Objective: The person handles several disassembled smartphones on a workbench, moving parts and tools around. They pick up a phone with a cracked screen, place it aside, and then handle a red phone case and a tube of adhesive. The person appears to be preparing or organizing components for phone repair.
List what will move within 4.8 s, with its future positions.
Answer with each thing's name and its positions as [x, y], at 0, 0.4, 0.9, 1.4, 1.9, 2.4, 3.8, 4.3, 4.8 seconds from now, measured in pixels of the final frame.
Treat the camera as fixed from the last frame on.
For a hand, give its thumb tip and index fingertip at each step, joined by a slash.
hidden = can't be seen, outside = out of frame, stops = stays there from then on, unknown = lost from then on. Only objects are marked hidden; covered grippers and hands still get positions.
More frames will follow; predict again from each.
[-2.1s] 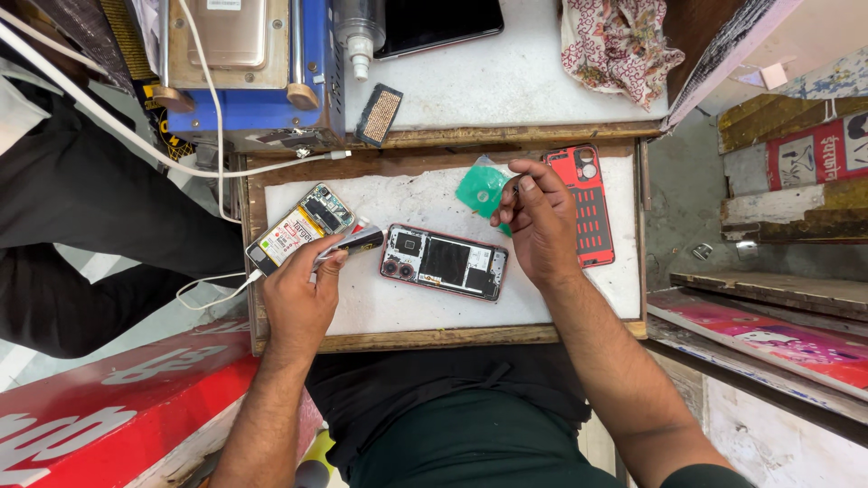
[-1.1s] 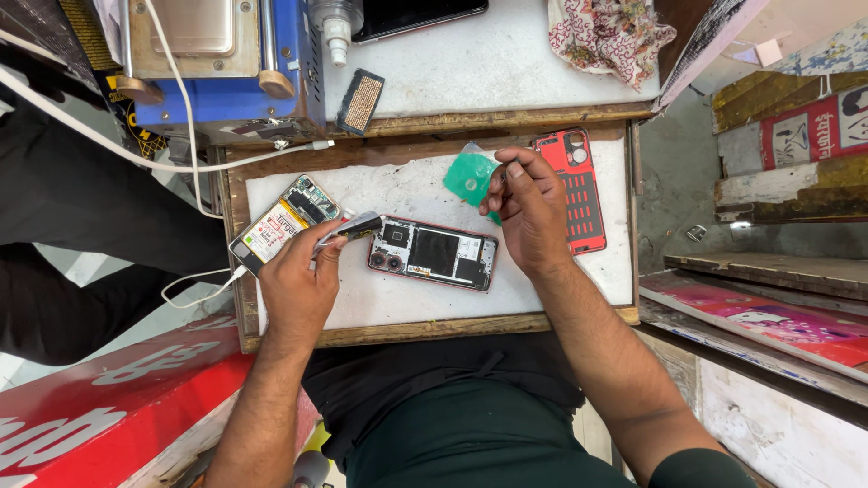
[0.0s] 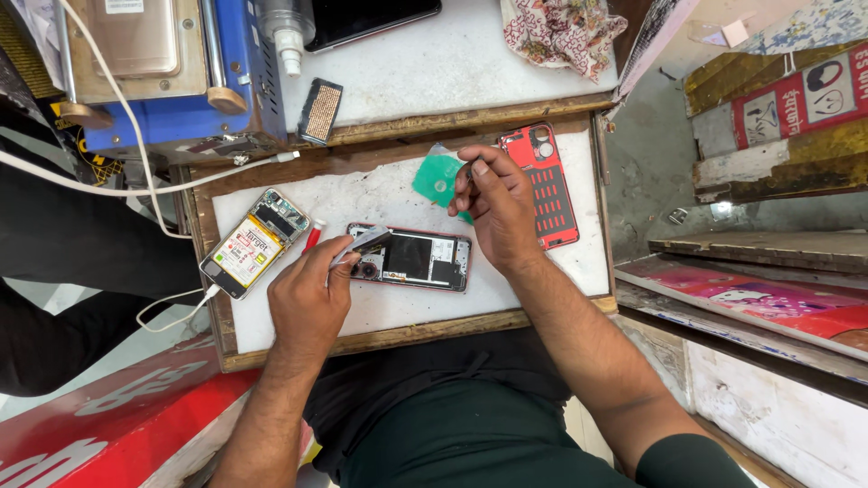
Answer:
black and yellow adhesive tube: [364, 243] [373, 245] [392, 248] [409, 249] [426, 250] [442, 260] [428, 304] [408, 304] [379, 301]
left hand: [353, 254]/[344, 238] [365, 257]/[356, 239] [382, 257]/[374, 241] [400, 258]/[393, 241] [417, 260]/[410, 243] [431, 271]/[426, 252] [417, 314]/[413, 296] [393, 315]/[391, 295] [366, 309]/[361, 292]

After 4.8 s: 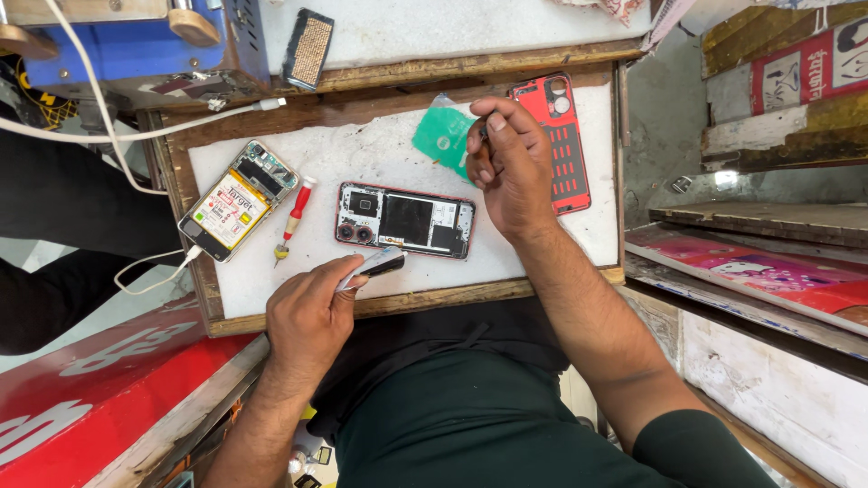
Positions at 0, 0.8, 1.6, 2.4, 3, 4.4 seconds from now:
black and yellow adhesive tube: [374, 266] [327, 262] [297, 257] [294, 249] [294, 235] [296, 214]
small black tube cap: [484, 130] [488, 130] [479, 130] [476, 133] [461, 133] [446, 137]
left hand: [361, 274]/[355, 256] [313, 269]/[306, 253] [285, 265]/[278, 247] [283, 257]/[275, 239] [282, 244]/[273, 230] [284, 220]/[277, 207]
right hand: [496, 118]/[477, 112] [500, 118]/[483, 112] [492, 119]/[476, 114] [489, 120]/[472, 116] [473, 134]/[464, 127] [458, 139]/[443, 133]

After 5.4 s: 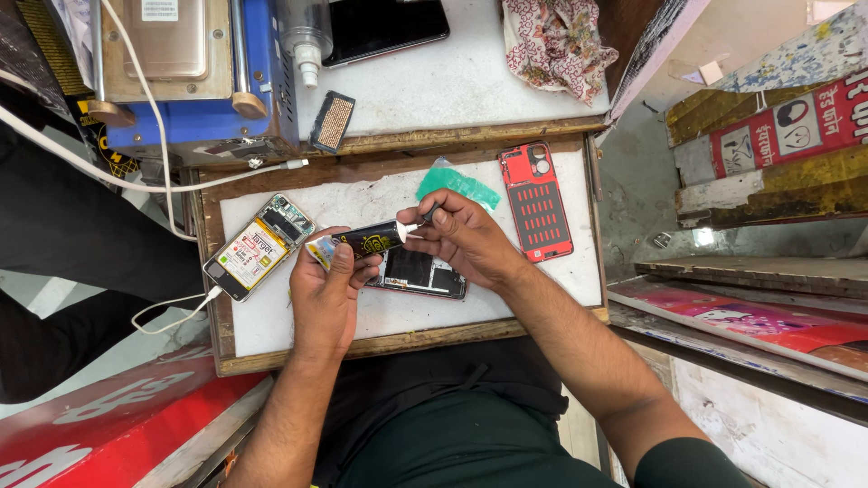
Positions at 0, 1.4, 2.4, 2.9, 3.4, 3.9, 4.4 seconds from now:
black and yellow adhesive tube: [361, 241] [381, 229] [470, 65] stops
small black tube cap: [426, 218] [430, 225] [501, 113] stops
red phone back cover: [536, 201] [536, 201] [535, 203] [433, 347] [359, 374] [352, 327] [370, 324]
left hand: [343, 247]/[345, 233] [365, 232]/[348, 200] [339, 303]/[345, 291] [405, 373]/[404, 315] [352, 421]/[381, 320] [350, 337]/[346, 279] [379, 337]/[346, 277]
right hand: [439, 212]/[425, 213] [441, 206]/[431, 234] [531, 242]/[561, 171] [470, 332]/[454, 314] [387, 361]/[376, 358] [417, 275]/[391, 217] [410, 276]/[392, 209]

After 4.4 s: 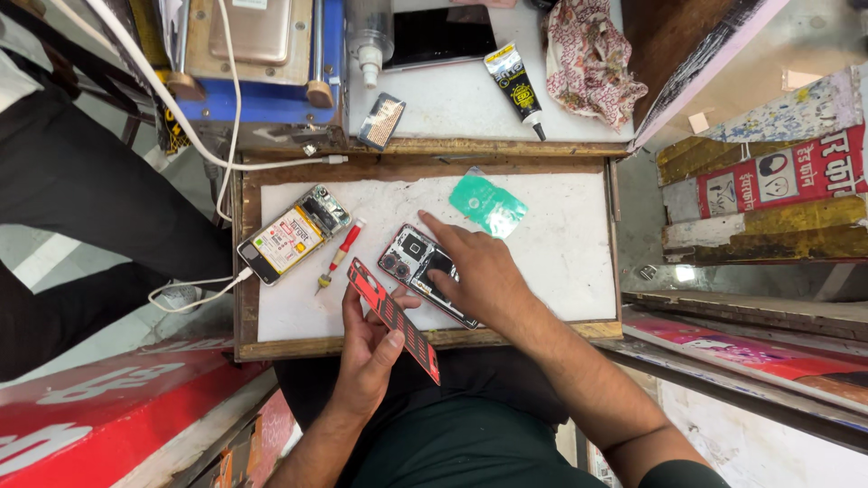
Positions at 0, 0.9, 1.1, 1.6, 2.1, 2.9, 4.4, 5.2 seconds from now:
red smartphone with cracked screen: [434, 274] [437, 248] [426, 256] [412, 241] [416, 246] [469, 242] [446, 266] [402, 255]
red phone back cover: [395, 320] [360, 273] [378, 279] [383, 276] [376, 273] [441, 250] [446, 265] [403, 264]
left hand: [400, 334]/[367, 274] [369, 285]/[334, 239] [384, 292]/[344, 245] [383, 278]/[343, 232] [382, 283]/[340, 232] [454, 286]/[421, 231] [443, 267]/[425, 251] [389, 256]/[370, 238]
right hand: [431, 278]/[423, 211] [443, 244]/[428, 199] [428, 245]/[414, 209] [400, 214]/[402, 197] [398, 228]/[401, 215] [491, 177]/[447, 179] [466, 223]/[445, 184] [430, 251]/[425, 240]

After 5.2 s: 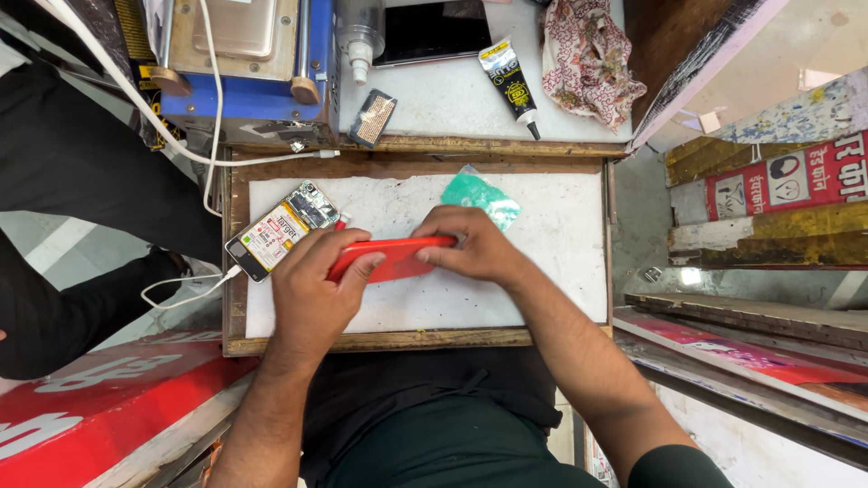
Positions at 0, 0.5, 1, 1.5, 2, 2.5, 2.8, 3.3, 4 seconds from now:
red smartphone with cracked screen: [393, 253] [409, 235] [421, 221] [416, 226] [448, 230] [485, 204] [479, 222] [445, 232] [415, 225]
red phone back cover: [393, 263] [409, 238] [421, 221] [416, 226] [451, 231] [493, 204] hidden hidden hidden
left hand: [379, 255]/[359, 236] [405, 320]/[385, 299] outside/[418, 455] [411, 223]/[400, 221] [453, 244]/[435, 232] [481, 236]/[470, 214] [478, 268]/[462, 196] [430, 228]/[412, 193] [406, 211]/[414, 211]
right hand: [423, 250]/[419, 238] [433, 224]/[423, 231] [454, 209]/[436, 219] [447, 212]/[425, 221] [481, 219]/[442, 209] [489, 232]/[483, 150] [498, 200]/[479, 146] [454, 197]/[440, 156] [503, 121]/[504, 79]

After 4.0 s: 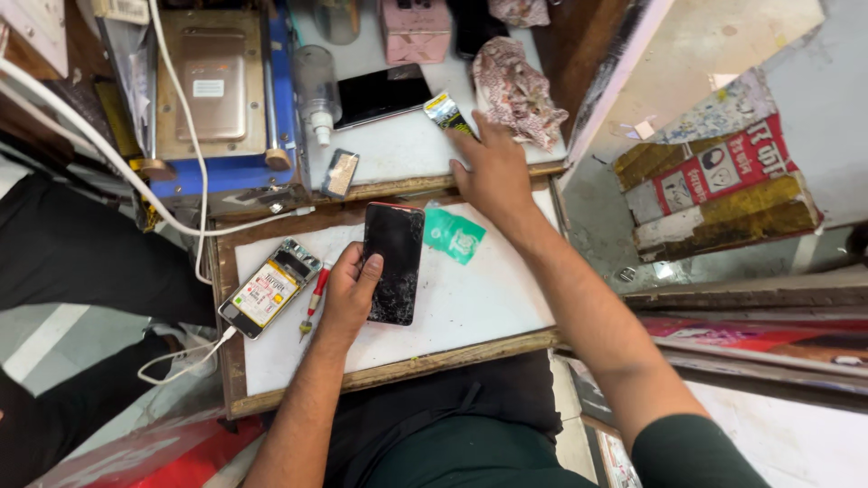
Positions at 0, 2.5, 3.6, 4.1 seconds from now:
black and yellow adhesive tube: [450, 121] hidden [533, 110] hidden
right hand: [453, 159]/[447, 125] outside outside outside

